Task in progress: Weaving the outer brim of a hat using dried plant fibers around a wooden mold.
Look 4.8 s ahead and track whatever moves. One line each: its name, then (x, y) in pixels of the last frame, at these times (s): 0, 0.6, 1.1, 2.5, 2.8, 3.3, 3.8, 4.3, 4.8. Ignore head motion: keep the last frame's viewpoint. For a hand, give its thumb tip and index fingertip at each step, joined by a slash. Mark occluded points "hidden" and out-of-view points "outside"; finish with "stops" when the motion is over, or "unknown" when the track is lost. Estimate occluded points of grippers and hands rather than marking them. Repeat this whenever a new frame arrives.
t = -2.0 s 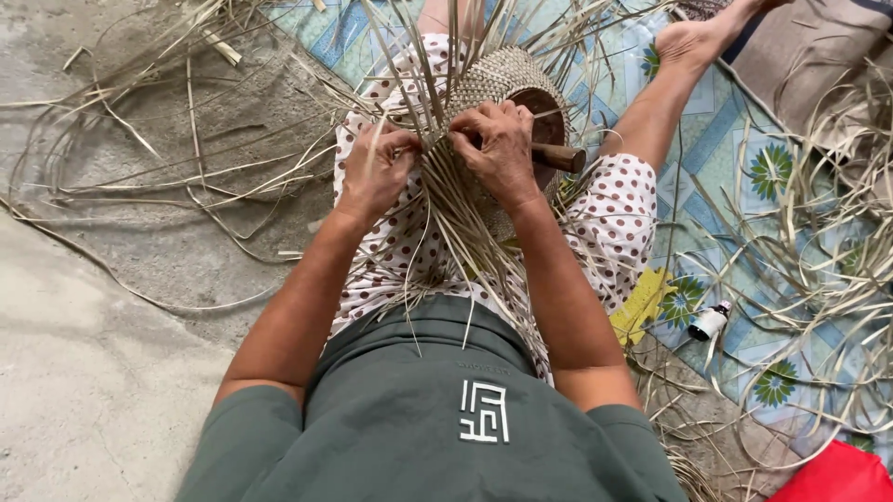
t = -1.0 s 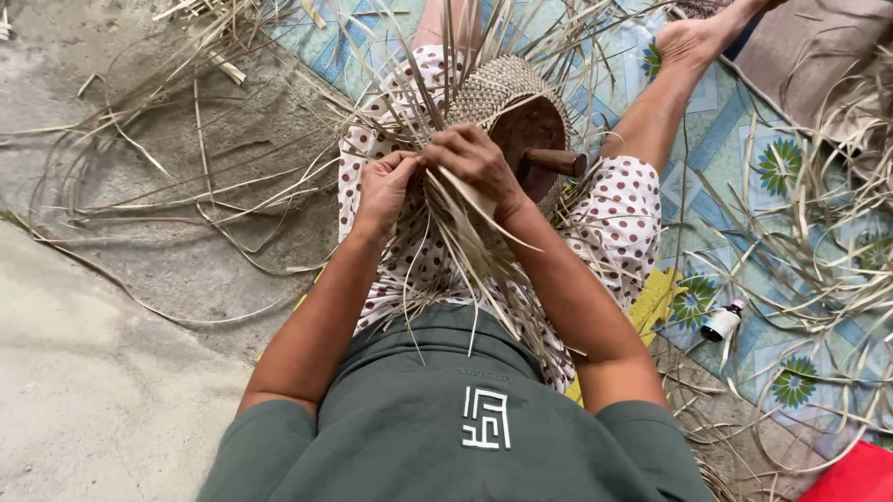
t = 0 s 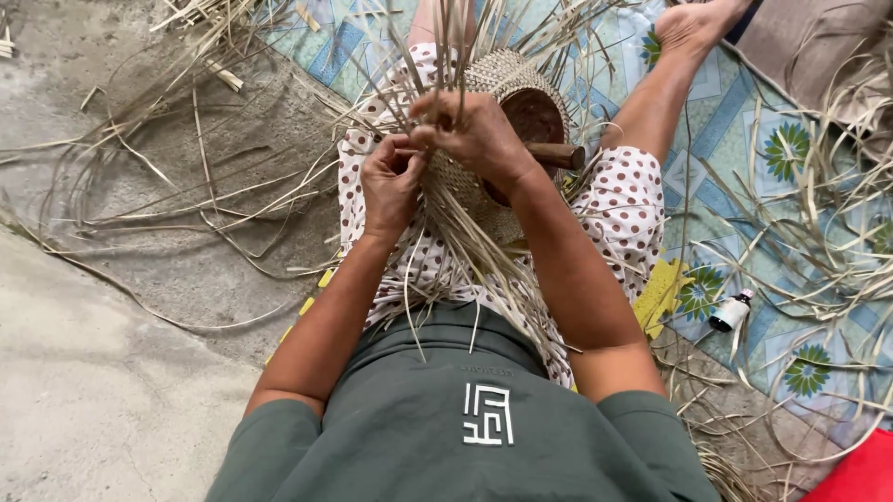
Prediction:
left hand: (428, 151)/(424, 146) (426, 148)/(433, 142) (432, 153)/(434, 157) (440, 145)/(446, 161) (441, 147)/(439, 157) (444, 144)/(436, 154) (436, 135)/(434, 154) (441, 133)/(434, 153) (435, 145)/(430, 157)
right hand: (419, 130)/(416, 118) (440, 155)/(435, 153) (429, 134)/(431, 134) (431, 118)/(428, 122) (440, 125)/(434, 115) (469, 161)/(455, 147) (460, 137)/(456, 123) (452, 170)/(454, 163) (532, 291)/(519, 277)

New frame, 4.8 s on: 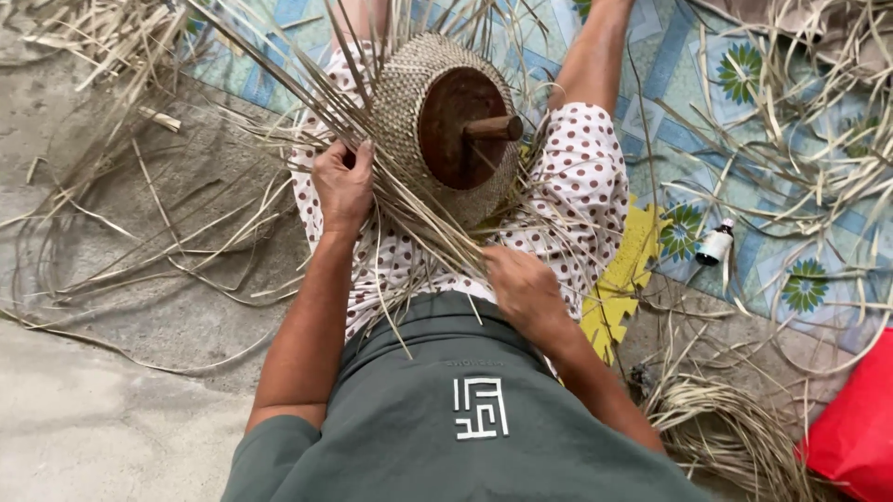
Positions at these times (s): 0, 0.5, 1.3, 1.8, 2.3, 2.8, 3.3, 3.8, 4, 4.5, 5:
left hand: (367, 148)/(367, 161) (373, 143)/(375, 158) (375, 161)/(377, 163) (389, 156)/(379, 152) (382, 149)/(377, 159) (381, 172)/(376, 175) (371, 170)/(372, 166) (372, 172)/(369, 167) (368, 169)/(371, 169) (356, 175)/(373, 168) (370, 169)/(381, 164)
right hand: (494, 265)/(479, 255) (553, 289)/(550, 288) (615, 263)/(610, 235) (395, 146)/(378, 136) (381, 124)/(377, 129) (312, 231)/(309, 228) (382, 178)/(363, 164) (384, 169)/(377, 162) (362, 164)/(359, 154) (365, 153)/(353, 147) (364, 147)/(355, 141)

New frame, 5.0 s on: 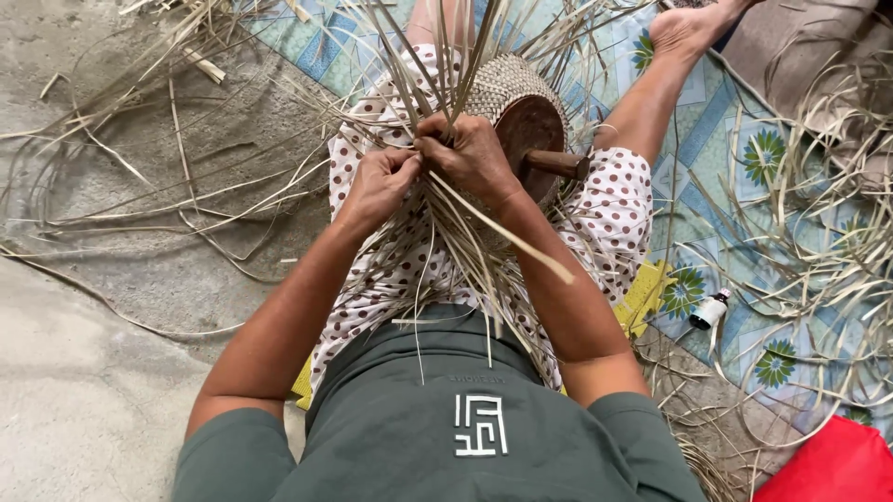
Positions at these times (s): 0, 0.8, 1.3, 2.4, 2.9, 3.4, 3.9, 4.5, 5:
left hand: (419, 168)/(430, 166) (416, 153)/(424, 156) (421, 160)/(426, 157) (427, 147)/(425, 142) (422, 153)/(427, 158) (427, 155)/(423, 145) (427, 145)/(428, 151) (437, 154)/(433, 165) (437, 155)/(433, 161)
right hand: (421, 145)/(415, 138) (429, 153)/(421, 154) (429, 151)/(422, 154) (419, 150)/(415, 139) (436, 166)/(432, 169) (430, 111)/(426, 101) (436, 171)/(433, 174) (442, 162)/(438, 159) (444, 164)/(437, 157)

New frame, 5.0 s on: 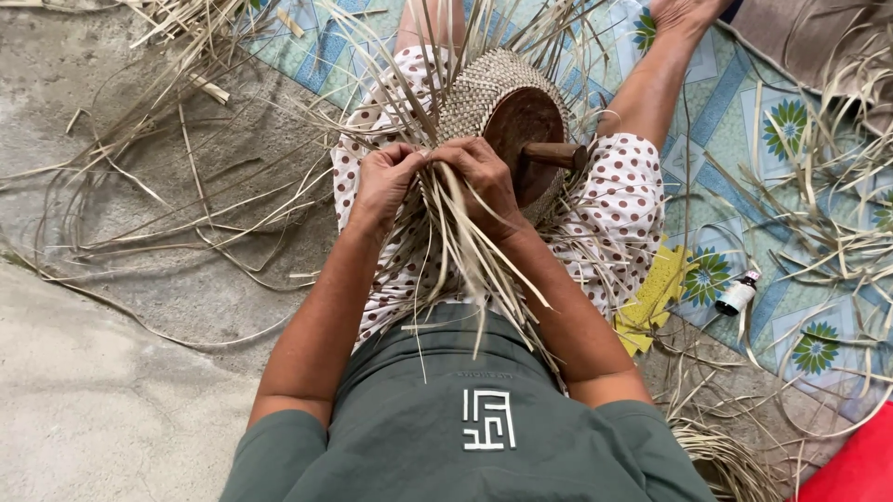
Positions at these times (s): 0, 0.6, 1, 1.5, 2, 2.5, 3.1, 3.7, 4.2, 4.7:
partly woven straw hat on wooden mold: (505, 137) (511, 136) (511, 136) (504, 137) (509, 137) (504, 137) (508, 139) (491, 147) (490, 153) (497, 150)
right hand: (436, 163)/(429, 157) (433, 139)/(430, 139) (422, 135)/(421, 134) (431, 149)/(435, 151) (451, 147)/(441, 147) (439, 137)/(439, 134) (433, 133)/(435, 131) (487, 260)/(469, 269) (517, 160)/(534, 144) (543, 151)/(543, 138)

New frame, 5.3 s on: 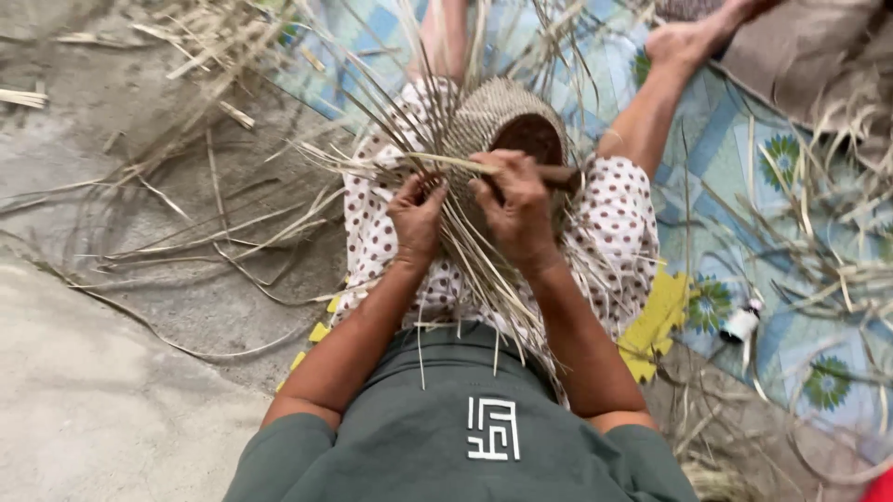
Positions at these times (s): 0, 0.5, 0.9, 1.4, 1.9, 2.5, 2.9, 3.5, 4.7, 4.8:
partly woven straw hat on wooden mold: (505, 160) (506, 175) (527, 166) stops
left hand: (448, 182)/(439, 172) (450, 185)/(451, 176) (455, 198)/(448, 194) (439, 188)/(442, 186) (435, 201)/(445, 199) (442, 195)/(447, 189) (448, 189)/(450, 187) (452, 188)/(451, 184) (448, 184)/(446, 186) (451, 180)/(451, 191)
right hand: (472, 183)/(472, 162) (444, 194)/(440, 191) (407, 253)/(399, 257) (460, 196)/(448, 184) (444, 187)/(447, 187) (445, 189)/(441, 189) (440, 166)/(440, 168) (451, 180)/(453, 178) (459, 179)/(463, 183) (466, 192)/(462, 195)

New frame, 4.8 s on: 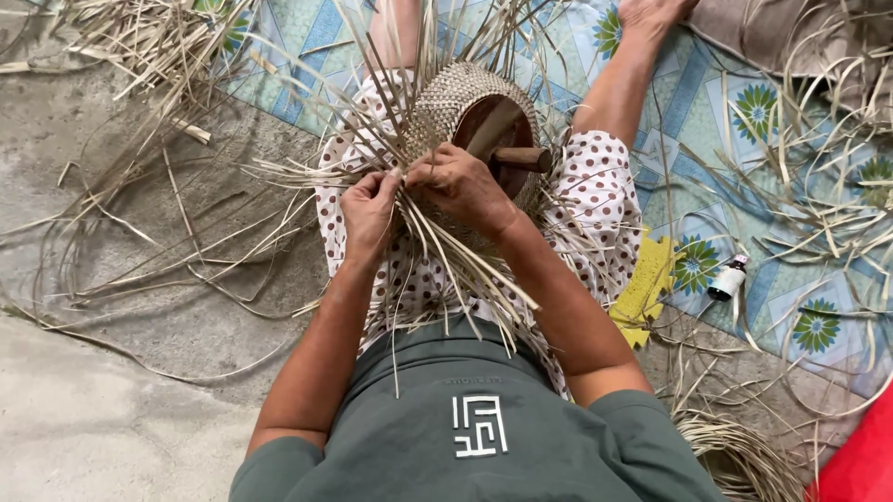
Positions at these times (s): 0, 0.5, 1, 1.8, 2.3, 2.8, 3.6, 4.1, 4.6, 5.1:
left hand: (398, 172)/(400, 183) (406, 173)/(407, 172) (404, 173)/(407, 166) (406, 170)/(411, 164) (411, 169)/(398, 160) (411, 171)/(401, 167) (386, 184)/(389, 183) (386, 186)/(389, 180) (392, 184)/(397, 176) (392, 183)/(400, 183)
right hand: (414, 182)/(410, 186) (397, 156)/(400, 153) (410, 169)/(407, 167) (403, 159)/(398, 154) (437, 215)/(434, 227) (418, 167)/(409, 162) (441, 171)/(427, 157) (394, 170)/(393, 170) (389, 169)/(384, 164) (400, 176)/(393, 174)

